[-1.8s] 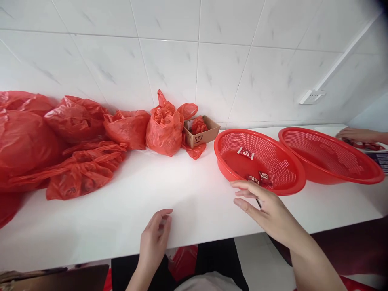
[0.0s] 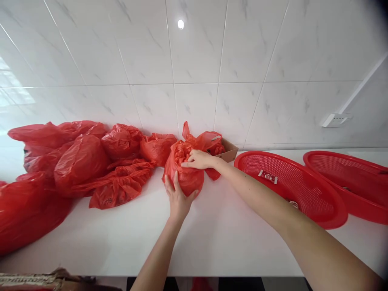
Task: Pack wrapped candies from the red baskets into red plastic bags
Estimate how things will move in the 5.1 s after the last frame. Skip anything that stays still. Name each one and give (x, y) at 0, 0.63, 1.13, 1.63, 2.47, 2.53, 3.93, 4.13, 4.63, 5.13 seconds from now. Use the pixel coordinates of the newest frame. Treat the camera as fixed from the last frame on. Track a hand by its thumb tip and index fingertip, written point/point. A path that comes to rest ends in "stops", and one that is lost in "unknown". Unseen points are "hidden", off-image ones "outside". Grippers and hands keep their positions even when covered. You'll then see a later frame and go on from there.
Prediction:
red plastic bag: (185, 154) (197, 120) (213, 185) (197, 189) (202, 223) (202, 225) (209, 249) (206, 255) (207, 255) (211, 258)
red bag stuffed with plastic bags: (184, 171) (191, 164) (195, 156) stops
red candy packet with white edges: (268, 177) (268, 177) (268, 177) (268, 177) (268, 177) (268, 177) (268, 177) (266, 174) (260, 166) (233, 209)
left hand: (194, 193)/(174, 175) (194, 187)/(183, 175) unknown
right hand: (185, 167)/(195, 165) (204, 121)/(200, 122) (228, 203)/(226, 201) (241, 208)/(243, 210) (211, 222)/(213, 216) (212, 222)/(213, 220) (260, 168)/(255, 165) (265, 174)/(266, 173) (254, 168)/(250, 166) (235, 204)/(226, 196)

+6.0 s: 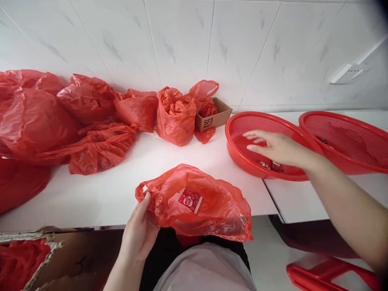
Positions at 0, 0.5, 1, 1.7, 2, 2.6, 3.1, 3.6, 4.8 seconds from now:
small dark wrapped candies: (271, 166) (260, 156) (246, 143) (200, 187) (197, 188) (199, 185) (199, 185) (191, 188) (190, 185)
dark red candy packets with cream labels: hidden hidden hidden hidden hidden (235, 148) (251, 139) (221, 178) (201, 188)
left hand: (152, 194)/(158, 188) (155, 196)/(161, 189) (152, 198)/(157, 189) (158, 188)/(166, 182) (157, 187)/(163, 182) (158, 189)/(165, 183) (157, 191)/(163, 184) (159, 190)/(168, 183) (157, 190)/(166, 182)

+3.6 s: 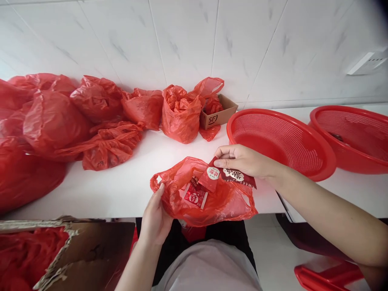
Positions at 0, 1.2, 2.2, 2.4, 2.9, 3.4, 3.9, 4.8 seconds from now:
red plastic bag: (200, 196) (200, 194) (196, 194) (198, 193) (197, 193) (193, 194) (193, 192) (176, 197)
small dark wrapped candies: (196, 184) (194, 181) (202, 181) (203, 180) (201, 182) (197, 183) (196, 183) hidden
dark red candy packets with cream labels: (226, 175) (205, 184) (199, 199) (198, 198) (197, 199) (195, 200) (194, 199) hidden
small orange wrapped candy: hidden hidden hidden (263, 177) (248, 148) (204, 189) (203, 191) hidden
red perforated plastic basket: (281, 145) (281, 145) (272, 150) (275, 153) stops
left hand: (165, 185)/(173, 178) (163, 186)/(171, 178) (159, 189)/(166, 179) (158, 190)/(165, 179) (159, 189)/(165, 179) (159, 189)/(165, 181) (153, 188)/(154, 181) (77, 160)/(73, 164)
right hand: (213, 165)/(215, 165) (202, 168)/(195, 161) (250, 174)/(242, 164) (256, 167)/(250, 158) (249, 154)/(253, 152) (212, 185)/(214, 186) (236, 191)/(231, 187) (253, 119)/(253, 105)

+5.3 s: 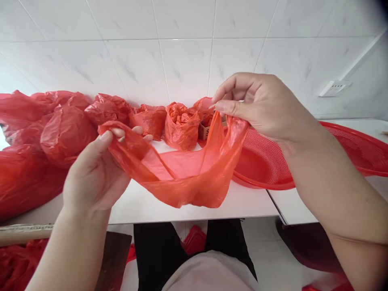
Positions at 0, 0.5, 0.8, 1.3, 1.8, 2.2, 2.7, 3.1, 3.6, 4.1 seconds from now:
red plastic bag: (182, 176) (172, 184) (173, 184) (179, 179) (172, 194) (167, 187) (167, 179) (173, 174) (173, 170) (171, 171)
left hand: (112, 132)/(124, 134) (193, 148)/(191, 160) (179, 140)/(182, 159) (176, 169)/(183, 173) (170, 170)/(180, 165) (141, 179)/(149, 183) (143, 169)/(149, 178) (162, 164)/(161, 167) (160, 166)/(158, 165) (166, 165)/(165, 164)
right hand: (213, 112)/(211, 112) (166, 133)/(156, 130) (185, 149)/(186, 148) (182, 150)/(171, 151) (184, 164)/(187, 172) (190, 163)/(192, 169) (187, 164)/(190, 167) (185, 163)/(186, 162) (190, 162)/(188, 157) (172, 177)/(170, 166)

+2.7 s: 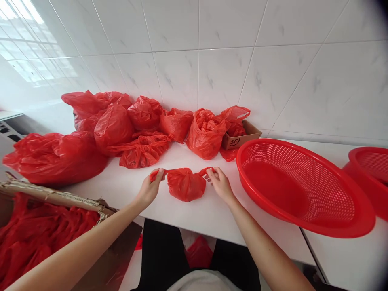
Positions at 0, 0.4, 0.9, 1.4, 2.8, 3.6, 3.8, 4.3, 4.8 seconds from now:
red plastic bag: (186, 184) (191, 179) (192, 174) (190, 175) (192, 179) (151, 172) (142, 171) (124, 168) (127, 163)
left hand: (165, 168)/(168, 178) (181, 166)/(180, 168) (179, 167)/(177, 166) (185, 167)/(184, 167) (167, 163)/(162, 157) unknown
right hand: (206, 172)/(209, 175) (204, 170)/(205, 169) (209, 170)/(207, 164) (189, 181)/(188, 170) (211, 163)/(217, 172) (211, 164)/(215, 173) (208, 166)/(214, 174) (205, 168)/(211, 175) (205, 168)/(211, 176)

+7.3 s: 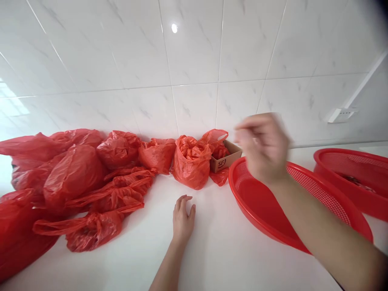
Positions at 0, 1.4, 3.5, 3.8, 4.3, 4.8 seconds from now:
red plastic bag: (215, 137) (198, 238) (152, 221) (157, 238) (184, 236) (183, 238)
red perforated plastic basket: (358, 179) (358, 179) (256, 239) (274, 211) (281, 209) (281, 209)
red candy packet with white dots: hidden hidden (273, 244) (279, 225) (286, 224) (277, 206)
left hand: (191, 206)/(192, 199) (181, 238)/(179, 225) (166, 238)/(168, 234) (171, 267)/(170, 263) (192, 270)/(191, 254) (190, 270)/(190, 256)
right hand: (224, 138)/(221, 141) (214, 247)/(211, 247) outside (314, 275)/(287, 266) (274, 212)/(280, 209) (274, 199)/(267, 195)

